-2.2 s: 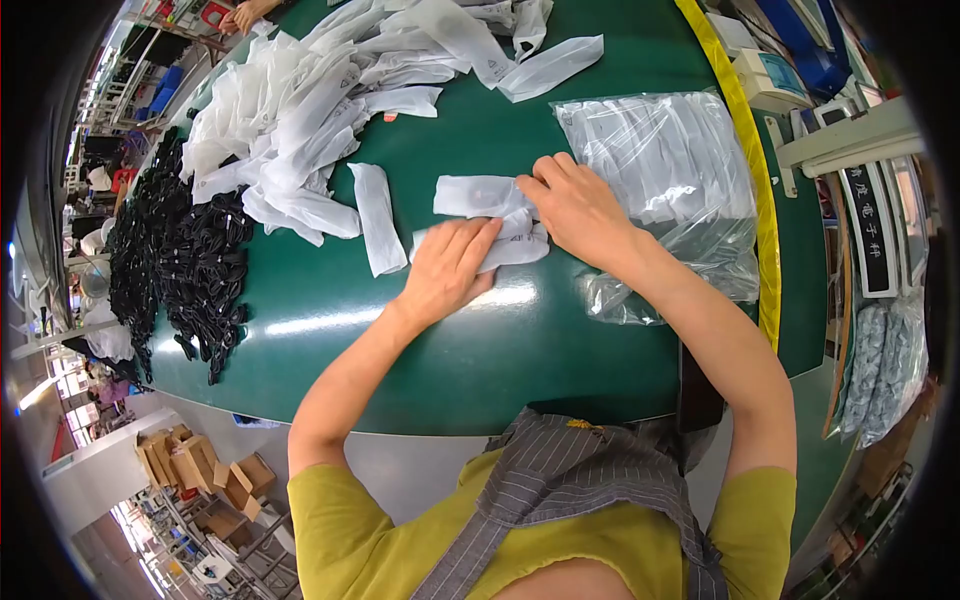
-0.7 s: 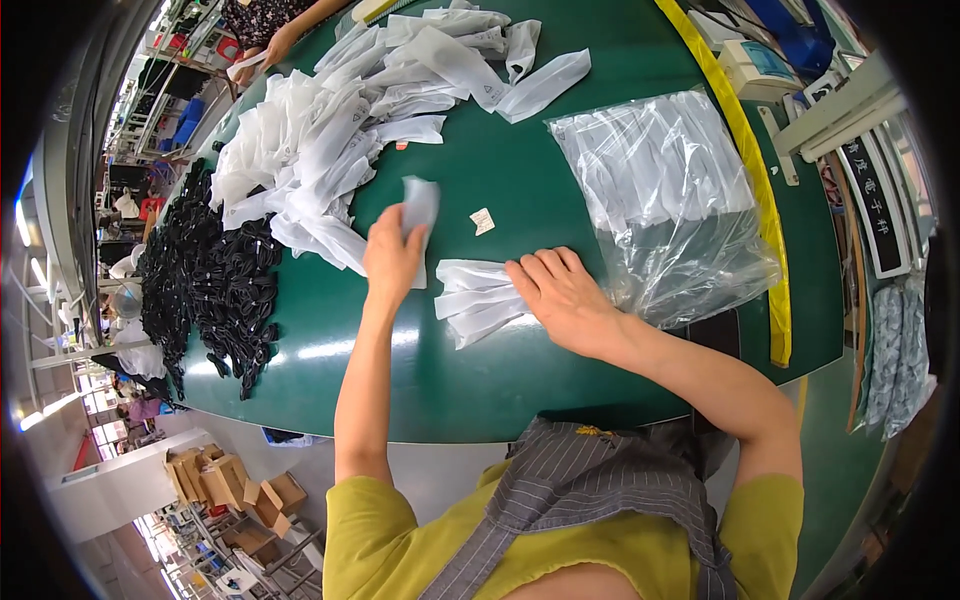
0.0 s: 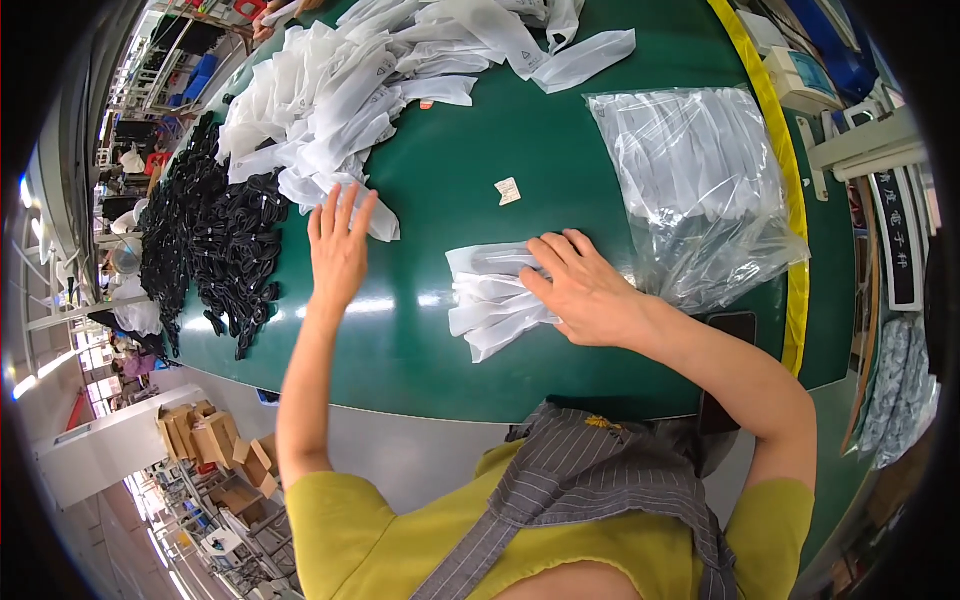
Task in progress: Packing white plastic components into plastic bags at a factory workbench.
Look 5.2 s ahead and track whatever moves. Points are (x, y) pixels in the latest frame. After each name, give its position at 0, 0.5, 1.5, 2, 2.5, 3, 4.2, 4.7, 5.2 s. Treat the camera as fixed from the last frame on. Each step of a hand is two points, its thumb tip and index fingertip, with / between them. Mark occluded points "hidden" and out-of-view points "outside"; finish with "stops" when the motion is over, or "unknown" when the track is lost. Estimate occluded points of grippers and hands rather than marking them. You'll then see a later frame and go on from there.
large clear plastic bag of white packets: (694, 192) (694, 192) (694, 192) (694, 192) (694, 192) (694, 192) (706, 170) (713, 199) (713, 199)
bundle of white plastic packets: (498, 297) (509, 309) (517, 301) (535, 293) (579, 317) (642, 373) hidden hidden hidden
white plastic packet: (365, 210) (540, 219) (547, 261) hidden hidden hidden hidden hidden hidden
white plastic packet: (585, 60) (585, 60) (585, 60) (585, 60) (585, 60) (585, 60) (592, 48) (563, 85) hidden
left hand: (354, 229)/(370, 196) (531, 236)/(538, 210) (526, 309)/(521, 235) (557, 323)/(517, 252) (510, 313)/(520, 279) (657, 330)/(684, 260) (590, 37)/outside (558, 116)/(579, 77) (475, 146)/(452, 81)
right hand: (561, 315)/(534, 273) (567, 315)/(543, 284) (559, 312)/(550, 280) (568, 363)/(585, 316) (566, 349)/(599, 266) (597, 393)/(603, 334) (709, 281)/(707, 254) (743, 117)/(724, 79) (442, 54)/(457, 3)

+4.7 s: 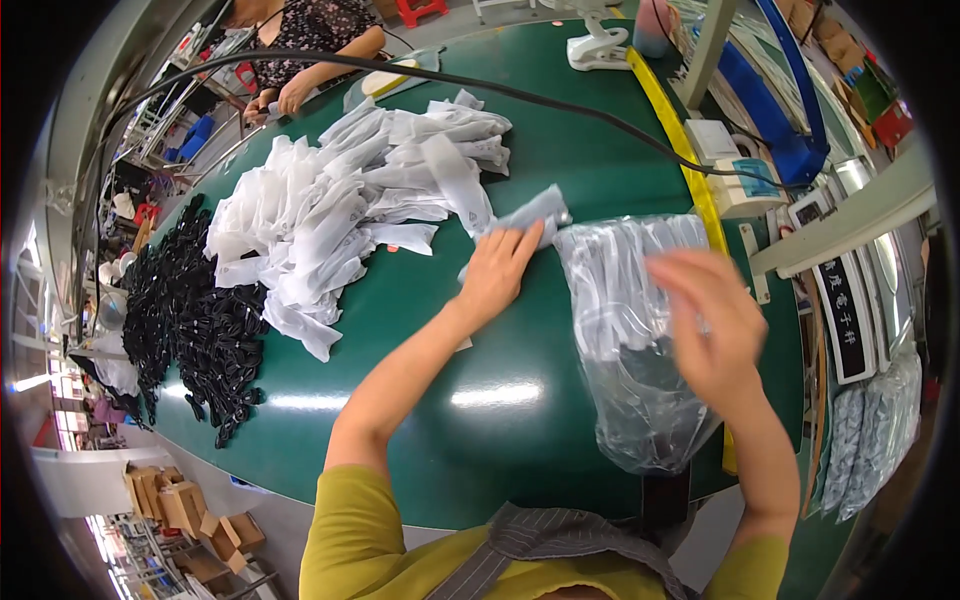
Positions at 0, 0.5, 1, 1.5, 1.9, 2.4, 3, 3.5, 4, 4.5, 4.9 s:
bundle of white plastic packets: hidden (426, 261) (459, 335) (497, 435) (492, 447) (493, 448) (492, 464) (489, 444) (491, 435) (513, 455) (511, 457)
white plastic packet: hidden hidden hidden (465, 401) (465, 401) (465, 401) (465, 401) (491, 427) hidden hidden hidden
white plastic packet: hidden hidden hidden (532, 342) (532, 342) (532, 342) (532, 342) (532, 342) (501, 421) hidden hidden
white plastic packet: hidden hidden hidden (498, 249) (498, 249) (498, 249) (498, 249) (498, 249) (498, 249) (499, 260) (508, 424)
bundle of white plastic packets: hidden hidden (429, 263) (436, 289) stops
left hand: (518, 259)/(538, 222) (442, 286)/(423, 224) (481, 359)/(468, 318) (466, 461)/(467, 440) (445, 460)/(455, 450) (486, 468)/(496, 451) (503, 477)/(506, 465) (499, 464)/(490, 432) (505, 471)/(502, 425) (524, 490)/(523, 432) (516, 497)/(518, 431)
right hand: (673, 292)/(656, 265) (415, 189)/(432, 133) (436, 249)/(433, 210) (554, 443)/(542, 417) (533, 440)/(523, 418) (464, 436)/(460, 430) (522, 464)/(511, 444) (514, 439)/(504, 419) (502, 397)/(497, 385) (552, 290)/(544, 272) (531, 482)/(527, 432)

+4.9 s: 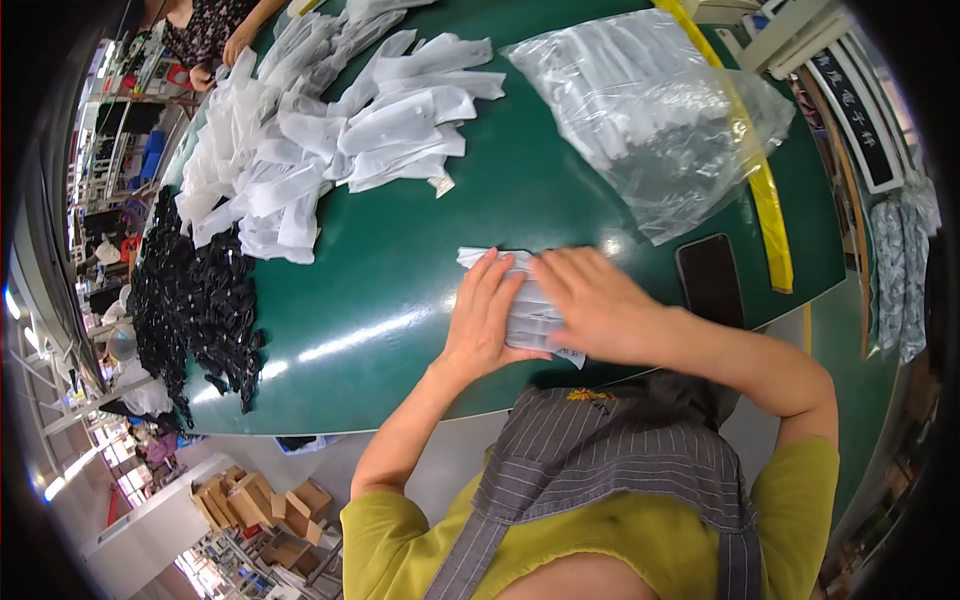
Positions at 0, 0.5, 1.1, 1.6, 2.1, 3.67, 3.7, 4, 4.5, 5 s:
bundle of white plastic packets: (525, 304) (524, 319) (664, 189) (696, 164) (703, 151) hidden hidden hidden hidden hidden
bundle of white plastic packets: (399, 142) (399, 142) (399, 142) (399, 142) (441, 139) (498, 301) (498, 305) (500, 299) (523, 312) (521, 306)
left hand: (545, 357)/(525, 270) (681, 203)/(683, 103) (617, 224)/(644, 202) (626, 306)/(667, 271) (421, 145)/(411, 118) (518, 328)/(503, 284) (518, 326)/(501, 283) (517, 324)/(487, 270) (540, 352)/(511, 281) (525, 351)/(501, 277)
right hand: (556, 333)/(535, 268) (550, 351)/(534, 295) (651, 215)/(676, 138) (674, 158)/(713, 112) (544, 254)/(532, 227) (515, 285)/(500, 265) (511, 284)/(497, 264) (507, 232)/(490, 214) (485, 222)/(458, 207) (552, 339)/(519, 278)

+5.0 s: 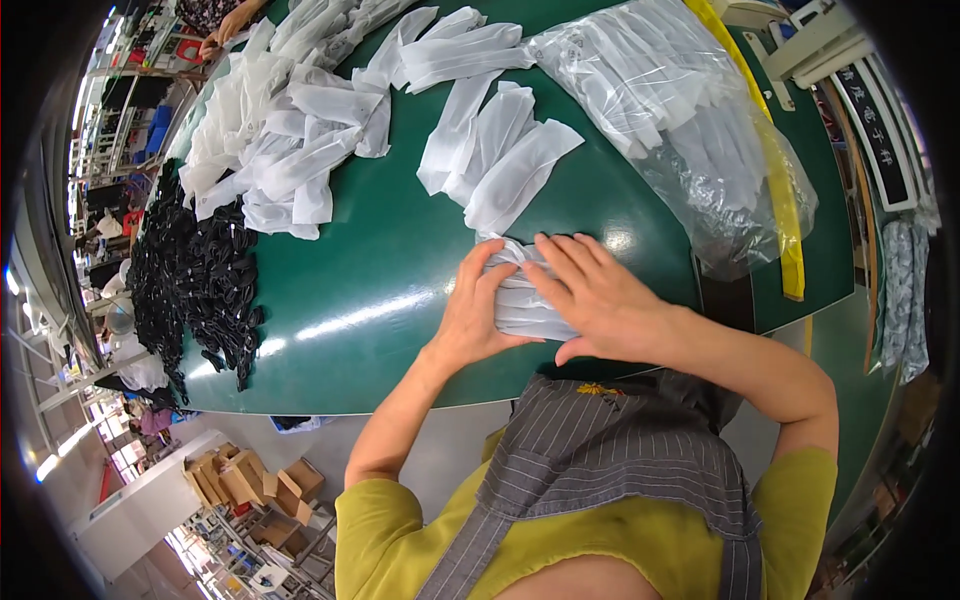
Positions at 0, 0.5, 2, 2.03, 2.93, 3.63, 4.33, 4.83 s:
large clear plastic bag of white packets: (682, 127) (682, 127) (682, 127) (682, 127) (682, 127) (682, 127) (682, 127) (654, 106)
bundle of white plastic packets: (533, 292) (701, 336) hidden hidden hidden hidden hidden hidden
bundle of white plastic packets: (502, 157) (502, 157) (504, 214) (506, 214) (515, 198) (512, 223) (516, 232) (799, 257)
left hand: (533, 339)/(515, 262) (707, 295)/(720, 200) (530, 258)/(536, 229) (528, 260)/(535, 231) (513, 226)/(496, 169) (521, 263)/(488, 177) (508, 276)/(485, 185) (715, 209)/(742, 159)
right hand: (562, 329)/(533, 263) (711, 403)/(738, 301) (539, 194)/(539, 172) (545, 207)/(551, 187) (465, 123)/(461, 119) (520, 183)/(502, 177) (546, 285)/(524, 216) (770, 310)/(824, 264)

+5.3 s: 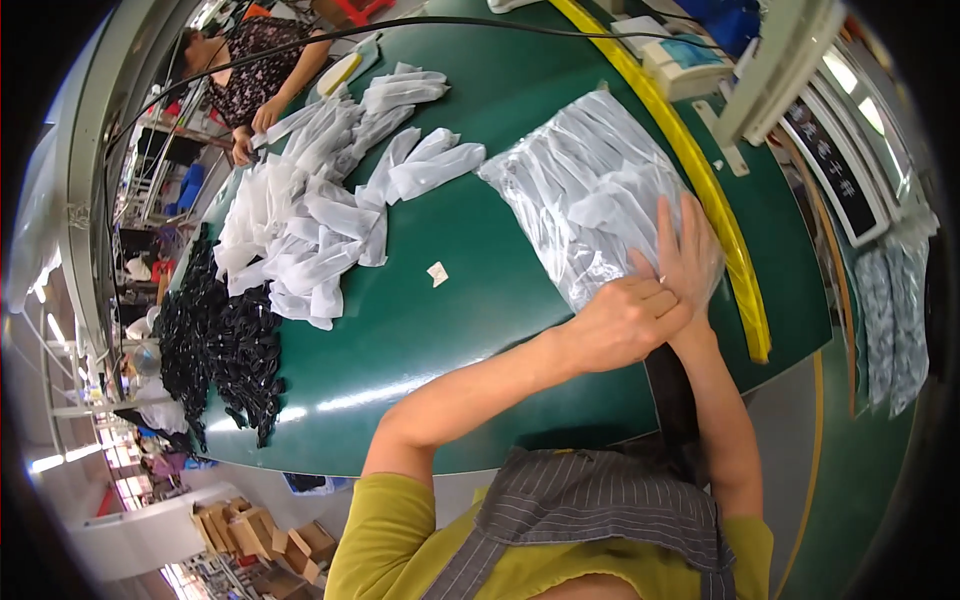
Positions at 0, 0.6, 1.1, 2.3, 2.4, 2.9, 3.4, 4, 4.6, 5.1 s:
large clear plastic bag of white packets: (600, 202) (611, 222) stops
bundle of white plastic packets: (432, 165) (439, 191) (445, 329) (458, 349) (458, 349) (471, 341) (477, 362) (492, 366) (549, 389) (640, 356)
white plastic packet: hidden hidden (365, 263) (382, 248) (397, 244) hidden hidden hidden hidden hidden
left hand: (663, 320)/(684, 301) (442, 192)/(433, 178) (498, 372)/(496, 344) (485, 369)/(454, 328) (478, 371)/(451, 331) (495, 368)/(468, 325) (489, 404)/(479, 337) (458, 354)/(468, 317) (515, 335)/(512, 306) (573, 322)/(587, 295)
right hand: (643, 250)/(667, 200) (554, 278)/(527, 249) (501, 364)/(499, 349) (400, 280)/(396, 264) (430, 275)/(420, 257) (381, 251)/(368, 234) (507, 349)/(489, 321) (510, 404)/(493, 356) (568, 438)/(570, 384) (661, 400)/(677, 342)

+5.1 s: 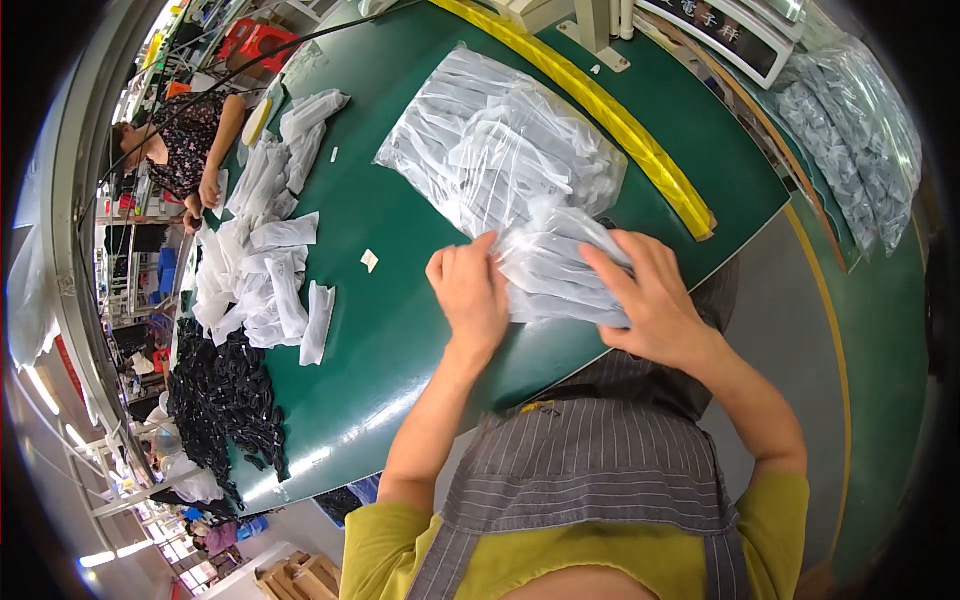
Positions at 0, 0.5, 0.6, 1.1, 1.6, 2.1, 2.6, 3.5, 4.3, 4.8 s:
large clear plastic bag of white packets: (502, 157) (499, 171) (505, 170) (484, 168) (485, 187) (476, 181) (475, 184) (451, 194) hidden (807, 106)
bundle of white plastic packets: (562, 270) (523, 216) (511, 211) hidden hidden hidden hidden hidden hidden hidden
left hand: (495, 263)/(494, 231) (530, 304)/(558, 271) (534, 313)/(567, 280) (588, 193)/(590, 173) (487, 263)/(481, 263) (511, 310)/(524, 330) (493, 315)/(512, 348) (432, 308)/(466, 314) unknown
right hand: (612, 313)/(594, 243) (503, 267)/(495, 198) (479, 260)/(479, 193) (578, 242)/(574, 211) (583, 213)/(576, 204) (505, 269)/(506, 272) (541, 248)/(527, 246) (453, 233)/(455, 260) unknown

